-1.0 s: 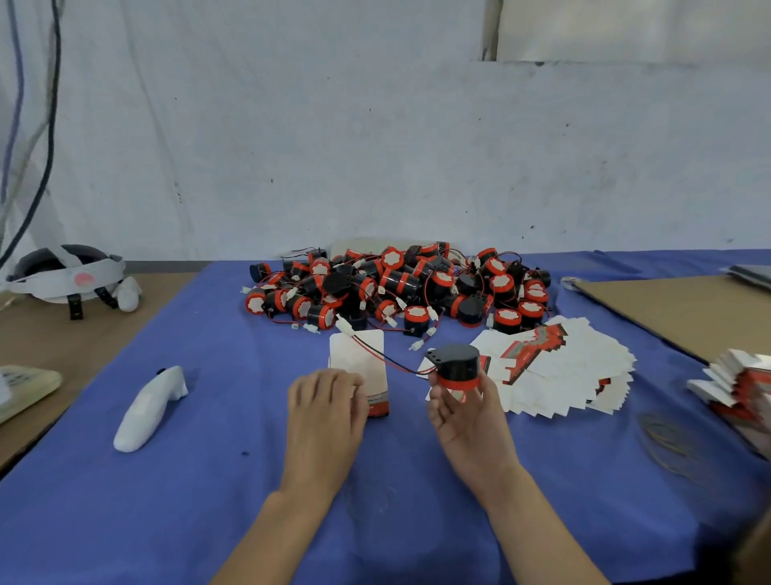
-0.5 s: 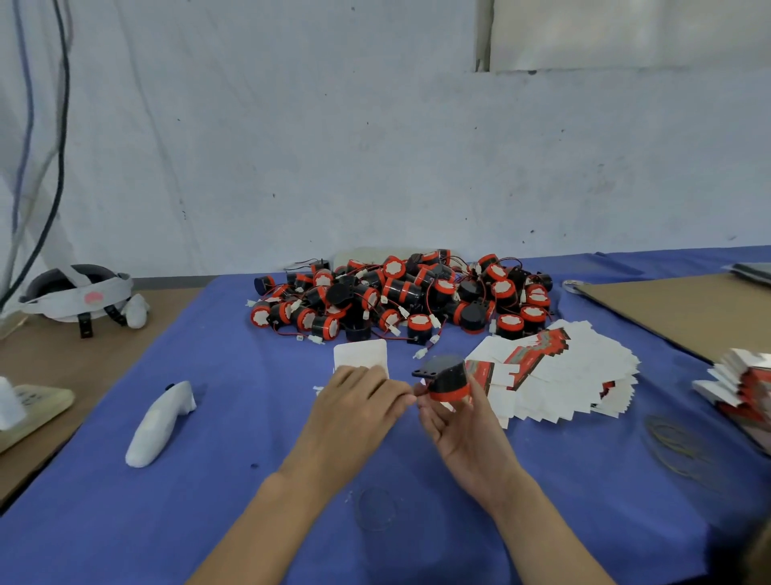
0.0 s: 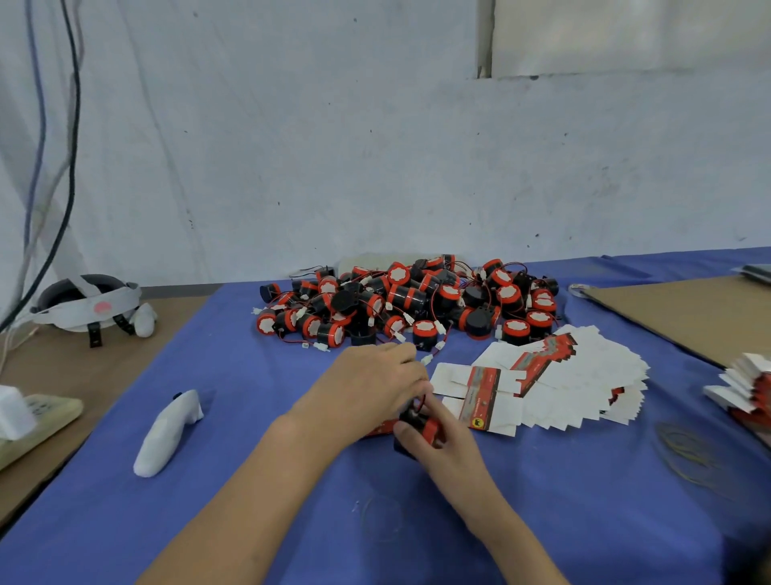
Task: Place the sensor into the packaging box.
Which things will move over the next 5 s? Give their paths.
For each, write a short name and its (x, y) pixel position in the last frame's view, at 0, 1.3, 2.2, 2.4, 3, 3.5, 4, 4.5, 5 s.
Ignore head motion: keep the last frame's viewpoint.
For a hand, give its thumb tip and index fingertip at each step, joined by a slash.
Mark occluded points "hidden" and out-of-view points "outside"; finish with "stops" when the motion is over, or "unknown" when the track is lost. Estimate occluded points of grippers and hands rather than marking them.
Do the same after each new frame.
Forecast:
red and black round sensor with wires: (417, 429) (464, 421) (346, 382) (354, 391) (379, 422) (383, 415) stops
small red and white packaging box: (381, 428) (381, 428) (358, 410) (363, 414) (381, 423) (382, 423) (378, 418) (377, 424) (373, 423)
left hand: (411, 403)/(422, 400) (442, 436)/(448, 412) (321, 379)/(326, 390) (331, 384)/(333, 391) (348, 411)/(349, 415) (368, 421)/(358, 418) (326, 476)/(353, 440) (352, 417)/(370, 380) (340, 422)/(356, 389)
right hand: (395, 420)/(395, 395) (455, 425)/(435, 410) (359, 420)/(404, 363) (358, 429)/(389, 373) (362, 442)/(386, 399) (389, 430)/(405, 370) (382, 432)/(374, 405) stops

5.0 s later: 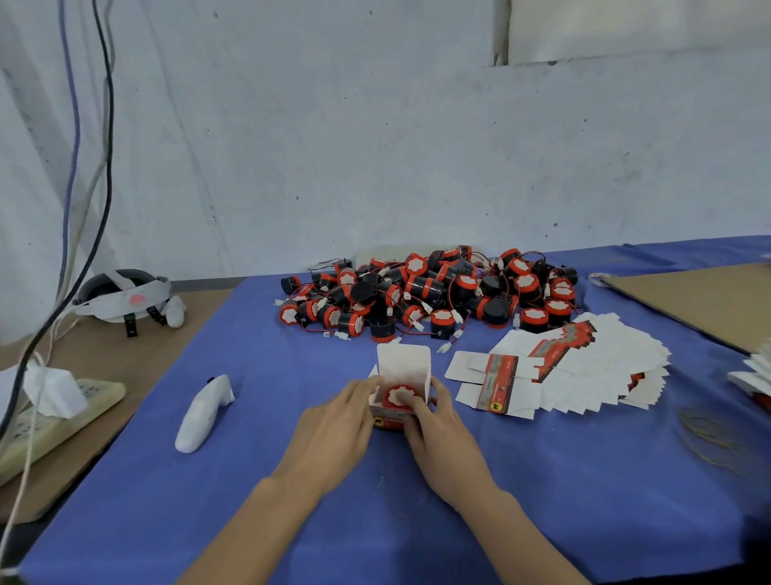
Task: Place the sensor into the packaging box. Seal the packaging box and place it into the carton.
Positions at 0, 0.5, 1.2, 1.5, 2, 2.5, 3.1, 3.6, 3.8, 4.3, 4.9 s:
small red and white packaging box: (401, 397) (402, 397) (409, 404) (405, 405) (403, 410) (402, 415) (402, 428) stops
left hand: (365, 403)/(379, 373) (375, 399)/(368, 407) (374, 375)/(381, 378) (396, 390)/(386, 375) (381, 400)/(391, 384) (385, 416)/(394, 398) (386, 418)/(390, 406) (381, 421)/(387, 417) (378, 424)/(387, 417) (374, 428)/(389, 419) (380, 440)/(387, 426)
right hand: (404, 411)/(396, 387) (404, 412)/(397, 388) (442, 384)/(435, 375) (431, 387)/(426, 387) (422, 399)/(413, 394) (424, 409)/(403, 405) (419, 417)/(410, 401) (413, 423)/(402, 412) (415, 426)/(399, 414) (420, 429)/(402, 412) (423, 438)/(402, 414)

